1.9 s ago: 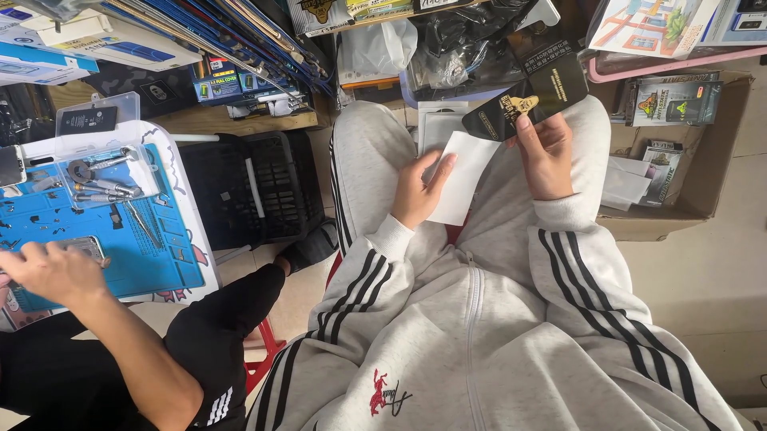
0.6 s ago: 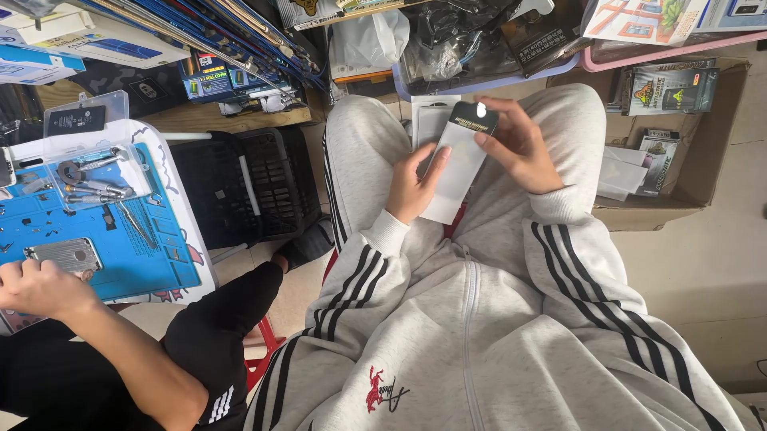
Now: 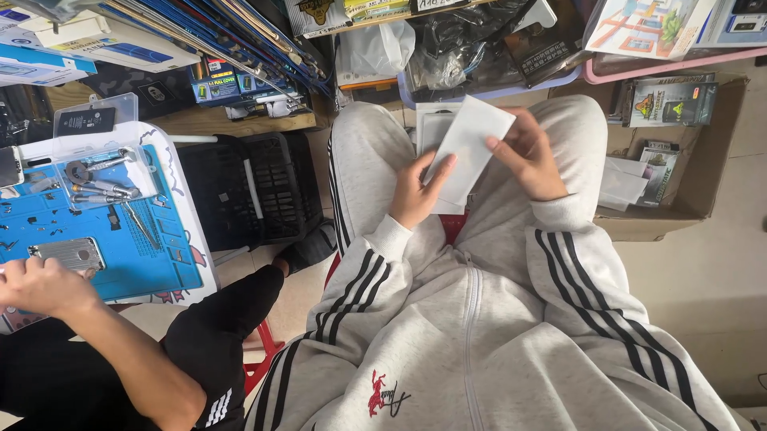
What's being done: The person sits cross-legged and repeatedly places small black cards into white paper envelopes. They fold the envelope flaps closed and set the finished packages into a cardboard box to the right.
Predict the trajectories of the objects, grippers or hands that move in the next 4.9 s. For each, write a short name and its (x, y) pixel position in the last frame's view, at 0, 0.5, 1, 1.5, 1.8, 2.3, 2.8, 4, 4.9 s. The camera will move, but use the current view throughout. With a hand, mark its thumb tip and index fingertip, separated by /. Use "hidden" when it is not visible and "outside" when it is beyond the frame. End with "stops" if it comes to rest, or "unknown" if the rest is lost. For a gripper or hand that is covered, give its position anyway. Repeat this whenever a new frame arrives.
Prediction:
white paper envelope: (469, 150) (522, 107) outside (688, 172) hidden hidden hidden hidden hidden
white paper envelope: hidden hidden hidden hidden hidden (454, 169) (464, 152) (472, 152) (452, 148)
stack of white envelopes: (434, 125) (444, 158) (453, 155) (449, 154) (442, 153) (431, 117) (436, 123) (442, 124) (420, 126)
left hand: (456, 160)/(458, 154) (444, 154)/(457, 155) (447, 150)/(463, 159) (443, 150)/(460, 158) (433, 151)/(441, 132) (452, 157)/(438, 123) (458, 166)/(442, 144) (458, 167)/(455, 164) (437, 152)/(444, 153)
right hand: (480, 141)/(483, 111) (513, 125)/(515, 113) outside (670, 208)/(663, 226) (659, 165)/(660, 170) (485, 130)/(486, 112) (498, 116)/(498, 113) (513, 113)/(509, 119) (572, 91)/(570, 93)

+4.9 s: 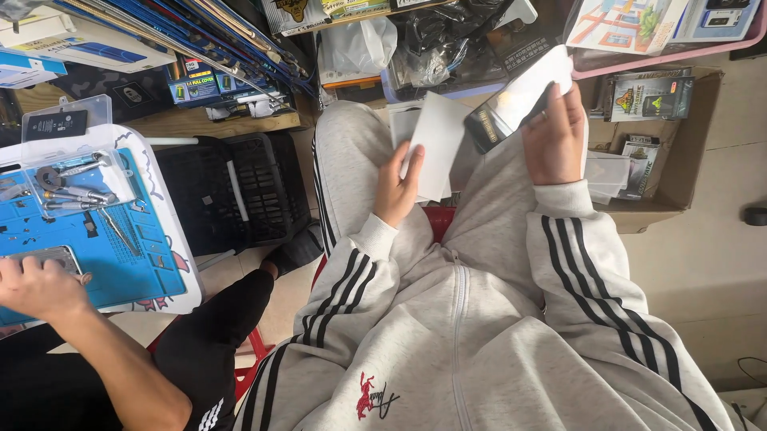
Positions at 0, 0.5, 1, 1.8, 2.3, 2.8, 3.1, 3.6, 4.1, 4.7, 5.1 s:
black card with gold gorilla print: (518, 101) (460, 118) (455, 111) (465, 126) (461, 122) (459, 132) (506, 96) (499, 92) (475, 108) hidden hidden
white paper envelope: (436, 146) (440, 182) (434, 180) (442, 189) (440, 186) (445, 204) (438, 172) (440, 174) (443, 175) (454, 163) (503, 127)
stack of white envelopes: (404, 125) (414, 124) (407, 121) (421, 123) (416, 123) (425, 129) (417, 124) (417, 126) (420, 124) (420, 127) (428, 150)
left hand: (422, 150)/(428, 151) (429, 155)/(429, 169) (425, 151)/(429, 136) (433, 159)/(432, 175) (428, 159)/(434, 147) (458, 165)/(457, 153) (440, 161)/(441, 163) (440, 162)/(426, 176) (446, 164)/(444, 160) (448, 160)/(448, 155) (431, 151)/(440, 152)
right hand: (553, 88)/(551, 90) (482, 121)/(498, 74) (458, 144)/(451, 104) (487, 116)/(494, 71) (491, 114)/(495, 77) (469, 124)/(466, 128) (518, 100)/(525, 90) (511, 106)/(517, 85) (489, 115)/(504, 86) (465, 134)/(468, 115) (511, 120)/(514, 105)

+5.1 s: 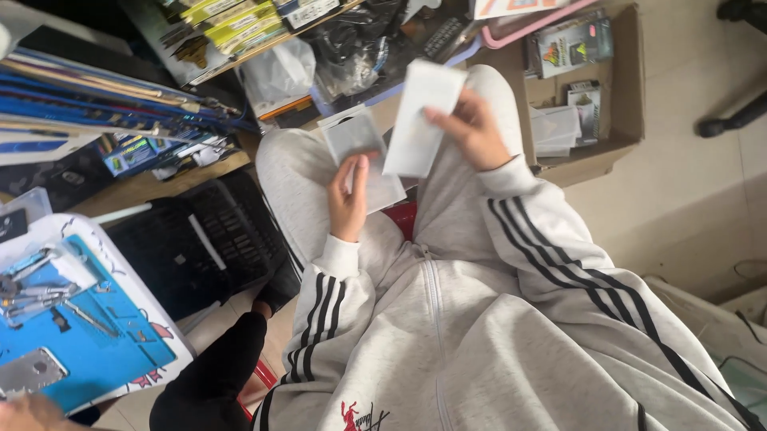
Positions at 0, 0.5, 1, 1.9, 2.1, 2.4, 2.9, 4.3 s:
white paper envelope: (423, 120) (707, 59) hidden hidden hidden hidden hidden hidden
black card with gold warrior print: hidden hidden hidden (374, 122) (373, 125) (372, 124) (381, 127) (436, 86)
white paper envelope: hidden hidden hidden (376, 168) (375, 169) (375, 168) (378, 168) (355, 156)
white paper envelope: hidden hidden hidden (339, 126) (340, 127) (341, 127) (350, 128) (316, 147)
left hand: (364, 160)/(375, 158) (366, 159)/(381, 159) (364, 163)/(373, 150) (376, 169)/(350, 135) (376, 169)/(352, 134) (376, 168)/(351, 133) (379, 171)/(359, 135) (350, 161)/(353, 163)
right hand: (427, 111)/(427, 96) (724, 61)/(729, 44) (577, 161)/(573, 161) (396, 119)/(393, 116) (389, 124)/(393, 121) (388, 125)/(389, 120) (391, 125)/(395, 123) (458, 66)/(446, 50)

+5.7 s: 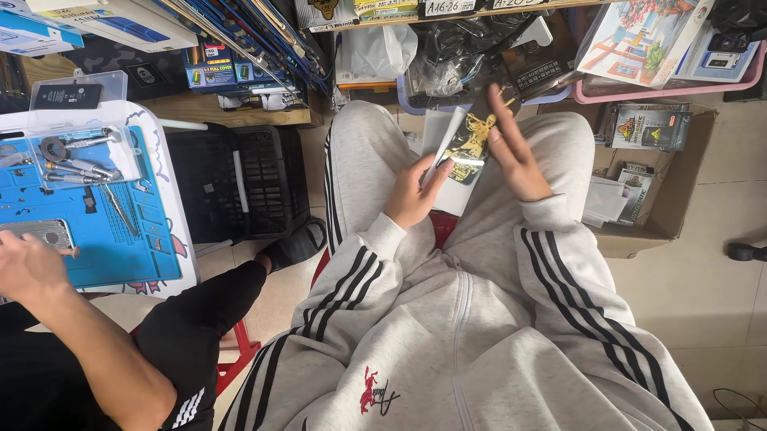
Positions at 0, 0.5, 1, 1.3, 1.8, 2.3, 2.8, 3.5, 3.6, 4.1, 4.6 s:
black card with gold warrior print: (478, 132) (476, 132) (476, 119) (475, 132) (477, 136) (468, 119) (453, 114) (470, 121) (470, 123) (471, 121) (476, 126)
white paper envelope: (447, 140) (443, 139) (439, 139) (442, 140) (446, 144) (432, 135) (421, 129) (434, 137) (437, 137) stops
white paper envelope: (436, 127) (432, 125) (427, 125) (431, 125) (436, 128) (419, 126) (407, 123) (422, 125) (424, 126) stops
left hand: (456, 163)/(460, 157) (447, 164)/(452, 155) (448, 160)/(452, 148) (450, 162)/(455, 154) (452, 165)/(459, 158) (442, 157)/(447, 146) (433, 153)/(437, 145) (443, 159)/(447, 148) (447, 159)/(451, 148) (445, 158)/(448, 145) (450, 163)/(452, 165)
right hand: (490, 131)/(485, 92) (493, 128)/(491, 91) (470, 148)/(451, 129) (485, 134)/(483, 95) (494, 126)/(502, 85) (468, 150)/(450, 131) (453, 166)/(436, 143) (461, 160)/(444, 135) (467, 154)/(448, 132) (460, 163)/(447, 131) (491, 126)/(522, 76)

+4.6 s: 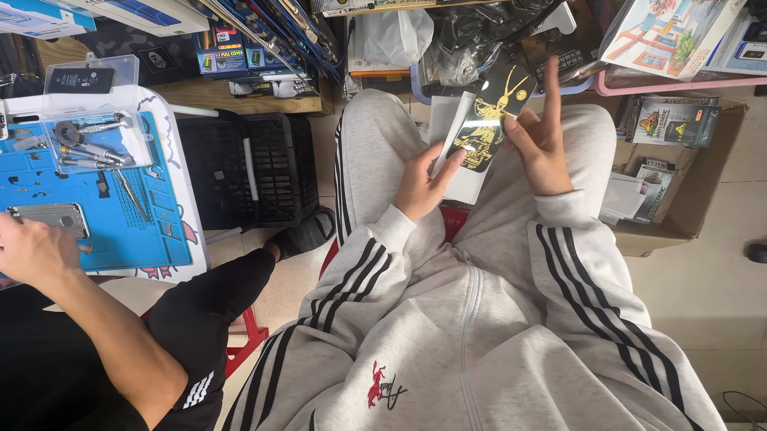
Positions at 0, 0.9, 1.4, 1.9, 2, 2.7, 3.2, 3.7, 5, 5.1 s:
black card with gold warrior print: (491, 117) (542, 92) (548, 90) (524, 98) (524, 97) (503, 107) (482, 121) (502, 97) hidden hidden
white paper envelope: (454, 128) (461, 173) (464, 175) (464, 176) (464, 176) (463, 177) (462, 177) (483, 143) hidden hidden
white paper envelope: (441, 114) (449, 116) (452, 115) (448, 115) (448, 115) (447, 116) (443, 117) (448, 119) (461, 146) (461, 146)
left hand: (463, 156)/(464, 158) (460, 155)/(460, 154) (462, 154)/(456, 170) (462, 156)/(463, 155) (462, 156)/(463, 151) (464, 157)/(466, 148) (462, 153)/(460, 168) (465, 153)/(469, 154) (461, 149)/(472, 141) (461, 151)/(471, 138)
right hand: (506, 118)/(541, 64) (554, 96)/(564, 86) (556, 100)/(574, 75) (534, 107)/(546, 86) (534, 106)/(545, 84) (507, 118)/(524, 89) (492, 132)/(495, 108) (502, 129)/(515, 105) (630, 230)/(625, 229) (655, 202)/(655, 201)

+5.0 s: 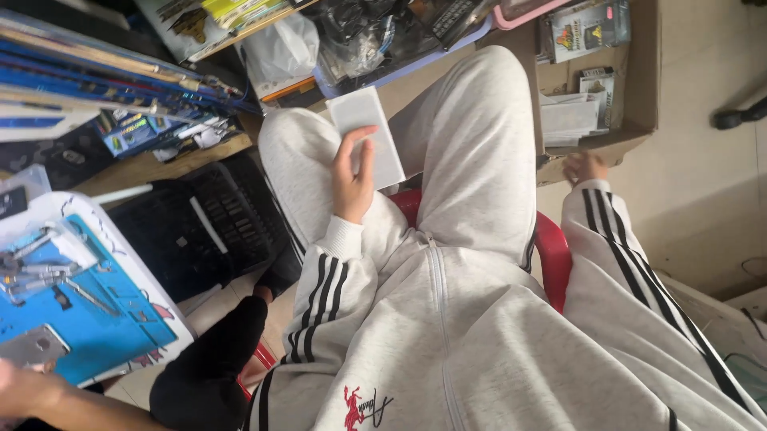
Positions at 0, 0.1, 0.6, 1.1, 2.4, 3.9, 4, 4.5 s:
white paper envelope: (367, 138) (368, 138) (385, 151) (400, 188) (406, 188) (399, 211) stops
black card with gold gorilla print: hidden hidden hidden hidden (440, 142) (420, 161) (425, 168) (419, 164)
left hand: (367, 141)/(376, 129) (369, 142)/(374, 127) (393, 161)/(399, 147) (403, 208)/(415, 206) (402, 193)/(385, 159) (391, 187)/(396, 176) (399, 193)/(405, 180) (393, 189)/(395, 188)
right hand: (582, 148)/(578, 149) (594, 115)/(593, 113) (411, 118)/(406, 96) (417, 156)/(415, 153) (437, 146)/(437, 141) (429, 190)/(403, 159) (447, 168)/(428, 129) (422, 201)/(398, 164)

